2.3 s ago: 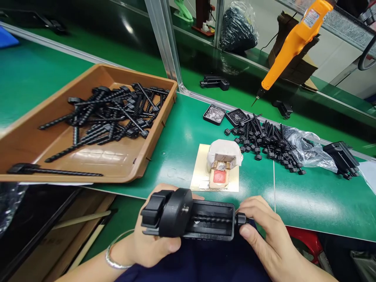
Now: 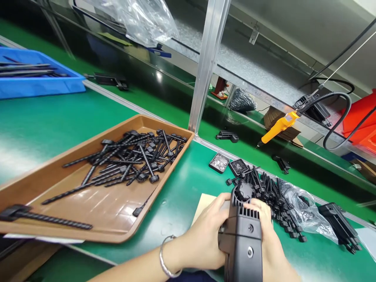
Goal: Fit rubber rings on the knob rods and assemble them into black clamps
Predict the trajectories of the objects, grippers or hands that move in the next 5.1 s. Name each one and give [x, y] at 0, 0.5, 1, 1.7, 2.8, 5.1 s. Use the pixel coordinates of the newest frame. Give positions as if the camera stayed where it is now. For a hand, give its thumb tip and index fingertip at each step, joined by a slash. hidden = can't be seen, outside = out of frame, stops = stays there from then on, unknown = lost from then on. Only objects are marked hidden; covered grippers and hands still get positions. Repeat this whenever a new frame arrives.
black plastic clamp with knob rod: [244, 235] [241, 219] [243, 226] [245, 237] [243, 237] hidden
small silver washer: hidden hidden hidden [260, 216] [251, 223] hidden
left hand: [235, 252]/[251, 215] [229, 228]/[238, 211] [236, 252]/[244, 216] [235, 248]/[247, 221] [235, 244]/[247, 218] unknown
right hand: [240, 234]/[243, 208] [215, 162]/[217, 162] [220, 161]/[222, 161] [254, 212]/[252, 211] [247, 220]/[251, 228] [235, 167]/[237, 164]

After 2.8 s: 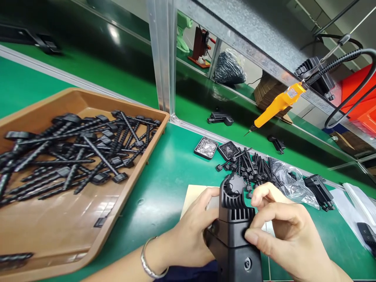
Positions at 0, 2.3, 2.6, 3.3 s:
right hand: [241, 230]/[248, 242] [224, 150]/[226, 147] [221, 150]/[223, 146] [263, 213]/[261, 220]

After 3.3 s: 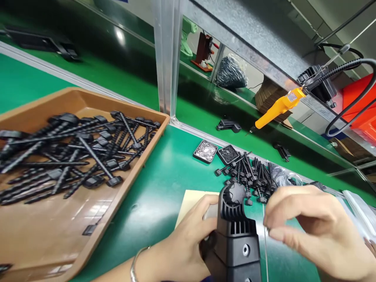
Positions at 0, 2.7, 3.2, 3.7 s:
black plastic clamp with knob rod: [236, 239] [240, 253] [239, 248] [236, 245]
small black screw: [268, 230] [252, 237] [250, 233] [245, 232]
left hand: [226, 255]/[239, 227] [222, 243]/[238, 234] stops

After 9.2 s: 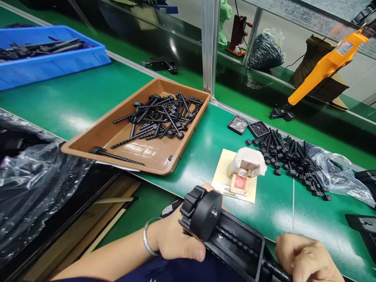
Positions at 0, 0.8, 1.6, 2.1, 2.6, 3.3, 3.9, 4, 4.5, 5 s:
black plastic clamp with knob rod: [226, 235] [218, 224] [221, 218] [223, 218] [222, 217] [221, 216] stops
left hand: [206, 265]/[223, 213] [208, 247]/[220, 207] [209, 239]/[219, 199] [212, 238]/[220, 200] [210, 237]/[218, 199] [212, 237]/[218, 201] [212, 240]/[220, 202] [212, 241]/[220, 203] stops
right hand: outside [280, 272]/[269, 239] [278, 263]/[271, 231] [274, 251]/[270, 228] [276, 249]/[270, 229] [272, 247]/[267, 229] [268, 247]/[266, 227] [269, 246]/[265, 231] [264, 246]/[261, 231] [262, 240]/[256, 229]

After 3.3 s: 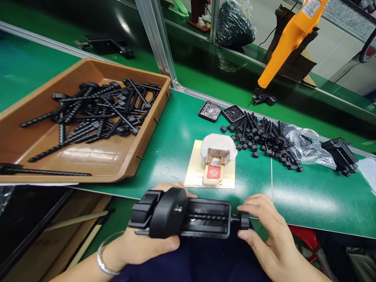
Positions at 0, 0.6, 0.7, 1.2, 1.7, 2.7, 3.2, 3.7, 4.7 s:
black plastic clamp with knob rod: [186, 215] [186, 219] [184, 218] [184, 219] [183, 219] [174, 219] [210, 186] [230, 167] [230, 159]
right hand: [243, 232]/[238, 215] [238, 233]/[237, 214] [240, 232]/[236, 218] [234, 234]/[233, 218] [232, 229]/[228, 218] [199, 251]/[208, 213] unknown

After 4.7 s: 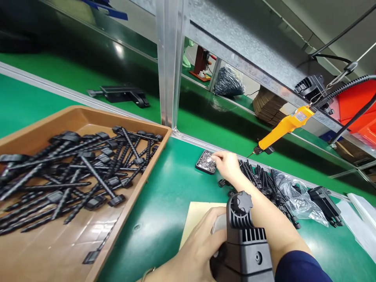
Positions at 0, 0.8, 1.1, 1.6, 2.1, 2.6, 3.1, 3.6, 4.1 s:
black plastic clamp with knob rod: [247, 247] [246, 255] [247, 249] [247, 249] [247, 250] [247, 254] [247, 256] [249, 256] [251, 258]
small silver washer: hidden [261, 256] [256, 254] [256, 256] [257, 254] [255, 250] hidden hidden hidden
small black screw: hidden hidden hidden hidden [262, 200] [279, 268] [267, 260] [279, 265] [264, 258]
left hand: [234, 270]/[246, 231] [239, 265]/[251, 229] [236, 265]/[248, 230] [236, 264]/[247, 234] [237, 264]/[250, 232] [238, 262]/[251, 230] [238, 260]/[248, 239] [237, 258]/[245, 247] [238, 262]/[248, 238]
right hand: [212, 156]/[212, 160] [276, 248]/[263, 250] [231, 162]/[231, 162] [226, 163]/[228, 161] [257, 200]/[259, 193] [269, 278]/[274, 251] [269, 270]/[266, 274] [271, 281]/[266, 272] [271, 264]/[262, 269]

